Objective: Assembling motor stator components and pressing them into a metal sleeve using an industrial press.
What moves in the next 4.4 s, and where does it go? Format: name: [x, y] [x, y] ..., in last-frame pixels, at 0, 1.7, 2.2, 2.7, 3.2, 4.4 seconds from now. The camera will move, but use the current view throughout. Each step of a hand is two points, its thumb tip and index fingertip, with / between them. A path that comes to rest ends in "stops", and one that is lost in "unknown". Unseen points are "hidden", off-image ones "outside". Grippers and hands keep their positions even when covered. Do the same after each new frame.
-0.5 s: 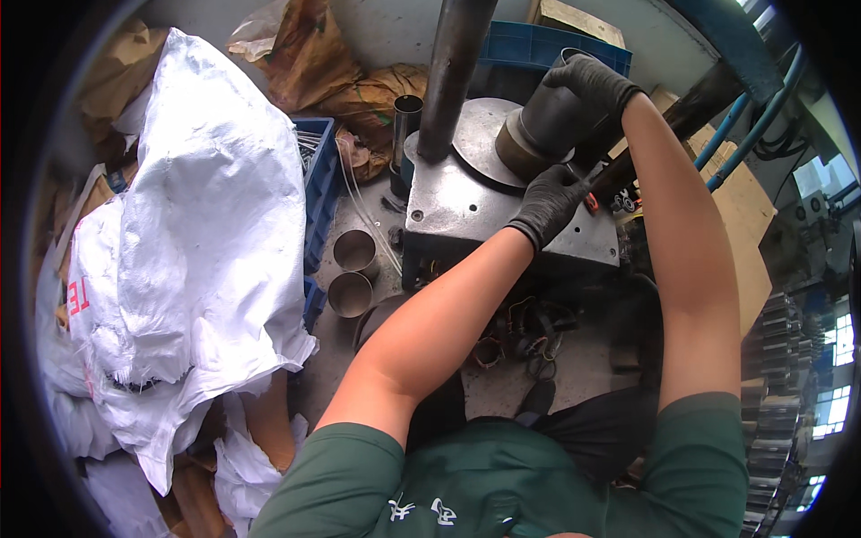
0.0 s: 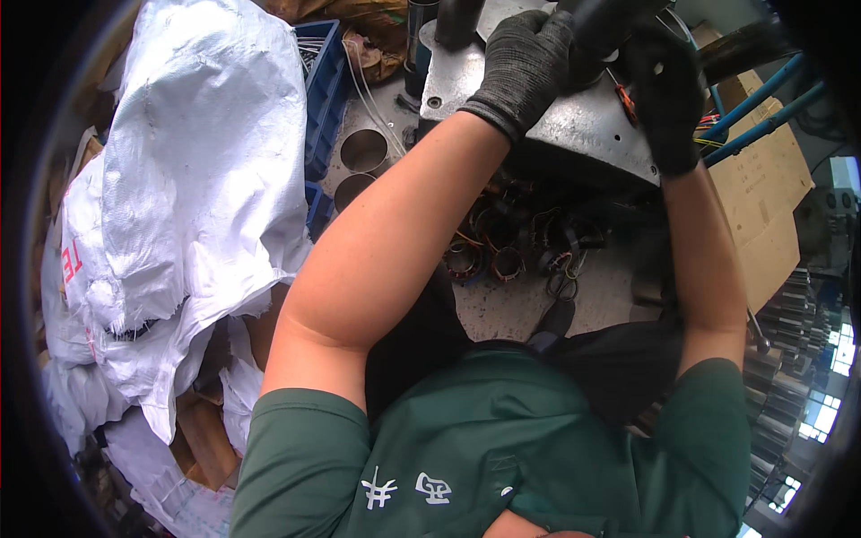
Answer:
steel cylindrical sleeve: [601, 22] [612, 3] stops
motor stator with colored wires: hidden [644, 192] [667, 167] [656, 175] [680, 181] [679, 181]
left hand: [570, 16]/[568, 30] [616, 153]/[619, 119] [644, 197]/[647, 140] [629, 185]/[641, 142] [649, 182]/[643, 137] [661, 190]/[650, 137]
right hand: [628, 54]/[635, 32] [660, 216]/[661, 179] [671, 199]/[681, 178] [664, 208]/[673, 184] [686, 213]/[667, 185] [717, 207]/[684, 170]

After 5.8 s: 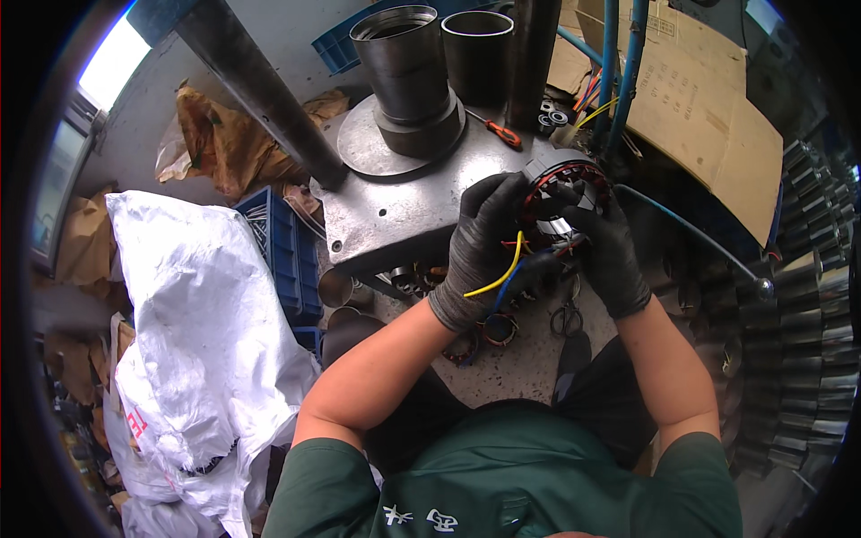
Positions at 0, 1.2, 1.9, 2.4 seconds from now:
motor stator with colored wires: [565, 192] [572, 187] [557, 189] [546, 194]
left hand: [544, 248]/[518, 181] [553, 261]/[543, 284] [531, 219]/[526, 197] [525, 217]/[525, 197]
right hand: [566, 222]/[564, 184] [583, 210]/[585, 173] [561, 204]/[557, 186] [559, 202]/[554, 194]

